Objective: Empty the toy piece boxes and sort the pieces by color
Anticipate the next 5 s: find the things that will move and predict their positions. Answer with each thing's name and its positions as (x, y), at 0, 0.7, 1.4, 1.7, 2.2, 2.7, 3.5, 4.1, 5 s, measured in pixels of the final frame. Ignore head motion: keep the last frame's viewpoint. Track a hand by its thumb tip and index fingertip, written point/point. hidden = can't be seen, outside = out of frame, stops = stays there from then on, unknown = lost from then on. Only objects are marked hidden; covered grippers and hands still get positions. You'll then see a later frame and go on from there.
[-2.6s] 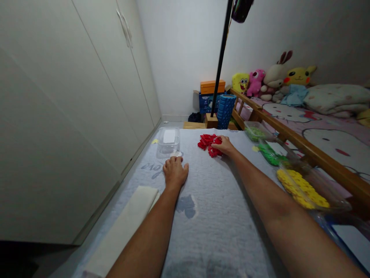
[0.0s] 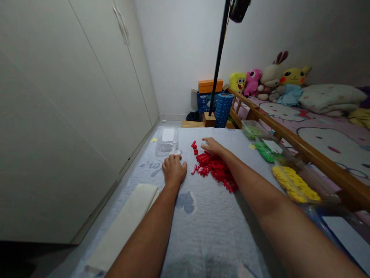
clear plastic box with hinged lid: (168, 141) (168, 141) (168, 141) (168, 141) (168, 141) (168, 141) (167, 139) (183, 165) (186, 170)
pile of red toy pieces: (215, 168) (219, 174) (224, 179) (224, 180) (220, 189) (221, 196) (234, 201) stops
left hand: (183, 163)/(181, 159) (183, 162)/(181, 159) (182, 162)/(181, 159) (182, 163)/(181, 159) (182, 163)/(181, 159) (182, 162)/(179, 155) (169, 144)/(169, 145) (180, 170)/(180, 176) (192, 187)/(185, 177)
right hand: (202, 146)/(201, 141) (201, 169)/(199, 166) (209, 161)/(209, 156) (213, 163)/(214, 162) (194, 173)/(196, 163) (209, 171)/(206, 165) (259, 160)/(250, 157) (243, 159)/(239, 156) (201, 176)/(198, 167)

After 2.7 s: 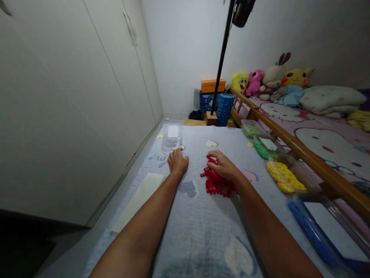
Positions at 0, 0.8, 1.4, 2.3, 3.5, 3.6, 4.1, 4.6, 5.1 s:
clear plastic box with hinged lid: (172, 137) (172, 136) (187, 158) (189, 162) (191, 164) stops
pile of red toy pieces: (218, 180) (227, 180) stops
left hand: (185, 156)/(183, 150) (174, 140)/(174, 141) (184, 162)/(184, 167) (194, 176)/(188, 168) (198, 182)/(196, 176) (198, 182)/(196, 176) (200, 183)/(197, 177) (201, 183)/(194, 174) (201, 182)/(193, 174)
right hand: (209, 164)/(206, 159) (253, 155)/(246, 152) (239, 154)/(236, 151) (202, 167)/(200, 160) (202, 157)/(202, 151) (202, 157)/(202, 150) (203, 159)/(203, 151) (207, 162)/(203, 151) (203, 161)/(202, 149)

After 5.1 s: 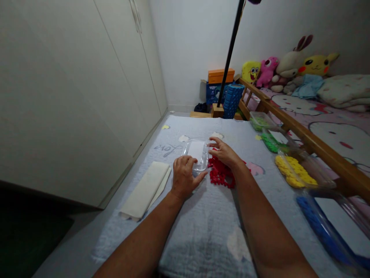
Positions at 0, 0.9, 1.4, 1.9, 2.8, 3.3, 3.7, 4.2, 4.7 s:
flat red toothed piece: hidden hidden hidden hidden hidden hidden (227, 159) (202, 162) (200, 165)
left hand: (206, 172)/(198, 164) (189, 159)/(187, 158) (173, 151)/(172, 155) (175, 155)/(163, 148) (188, 159)/(189, 154) (198, 168)/(195, 166) (193, 164)/(188, 157) (189, 160)/(185, 154) (188, 160)/(184, 155)
right hand: (208, 152)/(207, 140) (209, 156)/(205, 146) (212, 152)/(208, 143) (206, 169)/(202, 163) (241, 158)/(240, 159) (240, 158)/(237, 159) (226, 156)/(220, 154) (205, 164)/(202, 164) (235, 155)/(236, 151)

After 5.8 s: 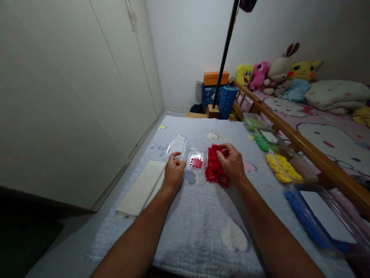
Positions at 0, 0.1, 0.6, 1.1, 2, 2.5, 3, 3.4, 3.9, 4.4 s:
small red gear piece: (219, 152) (204, 149) (193, 159) (193, 159) hidden hidden hidden hidden hidden hidden
red toothed frame piece: hidden hidden hidden (216, 157) (196, 159) (193, 161) (195, 159) stops
short red connector piece: hidden hidden hidden hidden hidden hidden hidden hidden (221, 151) (205, 151)
right hand: (217, 151)/(216, 149) (207, 153)/(206, 152) (209, 151)/(206, 153) (219, 161)/(215, 160) (199, 154)/(198, 155) (200, 159)/(196, 160) (203, 158)/(197, 159) (223, 153)/(220, 154) (223, 152)/(221, 153) (206, 150)/(204, 150)

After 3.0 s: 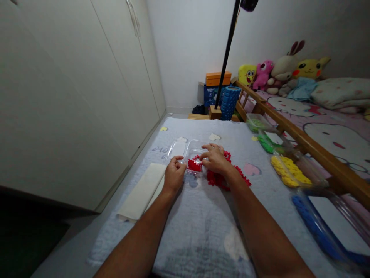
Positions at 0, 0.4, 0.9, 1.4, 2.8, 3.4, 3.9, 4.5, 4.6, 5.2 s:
short red connector piece: hidden hidden (223, 153) (206, 153) (206, 154) (204, 159) stops
small red toy piece: hidden hidden hidden hidden hidden (214, 153) (207, 148) (198, 154) stops
thin red toy piece: hidden hidden hidden hidden hidden hidden hidden (215, 153) (215, 153) (205, 147)
right hand: (204, 161)/(199, 161) (225, 156)/(222, 156) (226, 154)/(223, 156) (207, 153)/(206, 152) (210, 153)/(206, 152) (213, 157)/(213, 156) (211, 151)/(207, 146) (214, 155)/(214, 153) (215, 155)/(215, 152) (207, 149)/(204, 147)

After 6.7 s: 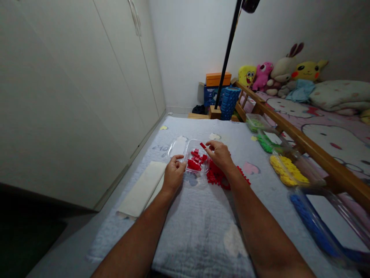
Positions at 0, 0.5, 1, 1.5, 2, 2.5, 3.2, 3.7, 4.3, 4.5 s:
red stick piece: (203, 145) (202, 153) (202, 153) hidden hidden hidden hidden hidden hidden hidden
small red peg piece: hidden (217, 154) (216, 149) (204, 151) hidden hidden hidden hidden hidden hidden
red square toothed frame: hidden hidden hidden hidden (225, 156) (225, 156) (224, 156) (224, 156) (220, 145) (207, 148)
right hand: (207, 148)/(204, 146) (217, 153)/(217, 154) (217, 150)/(218, 153) (205, 152)/(205, 153) (231, 150)/(230, 150) (227, 153)/(226, 154) (216, 147)/(215, 145) (225, 157)/(227, 152) (223, 146)/(226, 146) (212, 147)/(215, 148)

